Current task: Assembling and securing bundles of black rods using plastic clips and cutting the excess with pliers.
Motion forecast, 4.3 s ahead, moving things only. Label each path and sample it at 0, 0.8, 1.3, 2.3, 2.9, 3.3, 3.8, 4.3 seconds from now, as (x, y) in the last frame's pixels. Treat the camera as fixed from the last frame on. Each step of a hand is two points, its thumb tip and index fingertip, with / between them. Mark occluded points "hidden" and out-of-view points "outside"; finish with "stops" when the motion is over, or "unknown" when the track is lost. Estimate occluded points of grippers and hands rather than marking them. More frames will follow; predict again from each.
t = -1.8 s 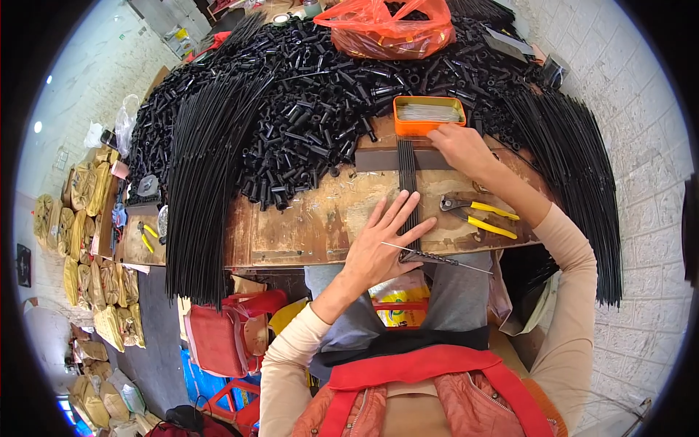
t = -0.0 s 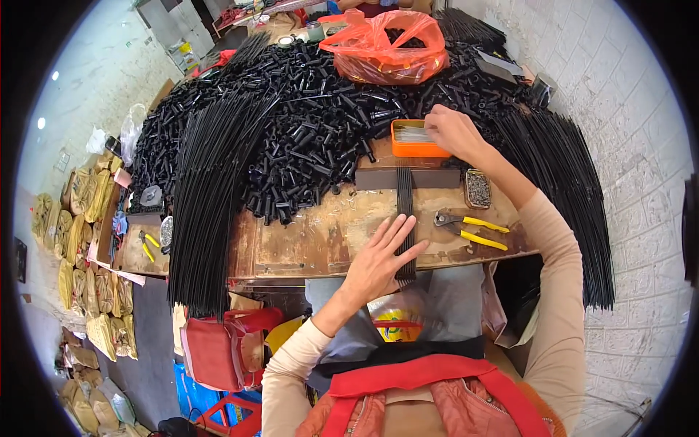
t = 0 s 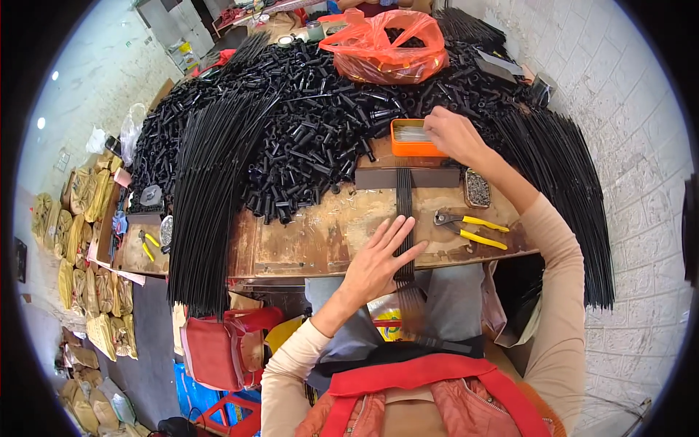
bundle of thin black rods: (405, 227) (404, 263) (404, 264) (404, 265) (404, 259) (409, 247) (462, 198) (514, 280)
left hand: (395, 270)/(427, 241) (392, 268)/(427, 243) (393, 269)/(426, 243) (394, 269)/(427, 243) (390, 268)/(426, 241) (410, 207)/(416, 193) (447, 263)/(452, 267) (455, 241)/(468, 228)
right hand: (432, 134)/(431, 133) (439, 169)/(424, 163) (443, 169)/(427, 161) (431, 166)/(422, 162) (412, 156)/(405, 147) (406, 291)/(392, 278) (501, 36)/(470, 53) (505, 148)/(494, 172)

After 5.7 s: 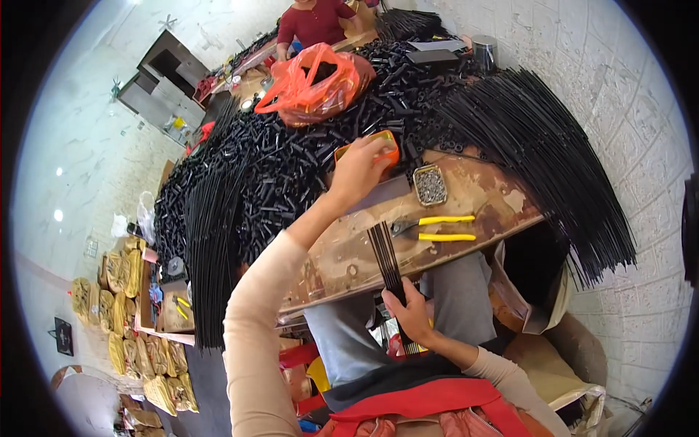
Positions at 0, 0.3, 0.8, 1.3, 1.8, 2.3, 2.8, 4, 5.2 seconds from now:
long black plastic sleeve: hidden hidden hidden hidden hidden hidden hidden (260, 232) (298, 222)
left hand: (386, 163)/(390, 151) (397, 157)/(409, 148) (404, 145)/(390, 138) (333, 140)/(324, 136) (380, 139)/(386, 122) (385, 132)/(394, 120) (390, 113)/(395, 107) (272, 224)/(272, 217) (309, 225)/(298, 219)

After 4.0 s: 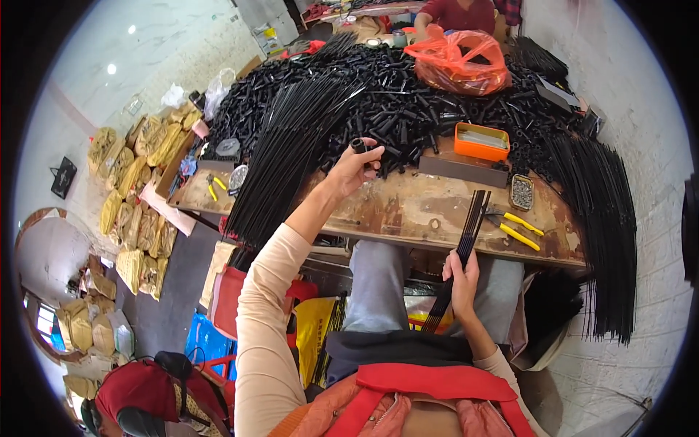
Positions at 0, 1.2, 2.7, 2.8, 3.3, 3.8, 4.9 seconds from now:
bundle of thin black rods: (460, 258) (457, 255) (427, 331) stops
long black plastic sleeve: (364, 151) (398, 163) (377, 238) (387, 237) (384, 252) (389, 252) (393, 253)
black plastic hub clip: hidden hidden (393, 229) (401, 228) (409, 248) (413, 250) (416, 255)
left hand: (381, 150)/(380, 145) (406, 170)/(398, 160) (394, 227)/(399, 223) (399, 229)/(403, 225) (403, 250)/(411, 247) (409, 252)/(415, 250) (412, 256)/(410, 258)
right hand: (454, 254)/(454, 257) (447, 252)/(447, 255) (421, 297)/(420, 297) stops

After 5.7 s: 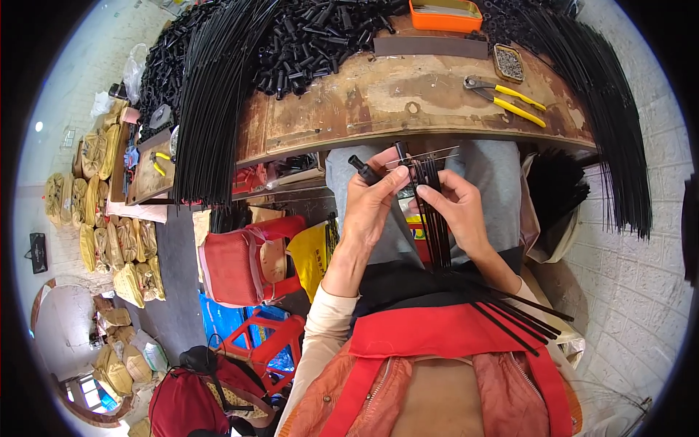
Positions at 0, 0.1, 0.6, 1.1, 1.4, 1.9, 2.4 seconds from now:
long black plastic sleeve: (364, 169) (364, 170) (371, 169) (375, 174) (376, 174) (377, 179) (379, 180)
left hand: (401, 170)/(398, 152) (401, 170)/(399, 152) (402, 170)/(404, 152) (406, 175)/(410, 156) (405, 176)/(413, 158) stops

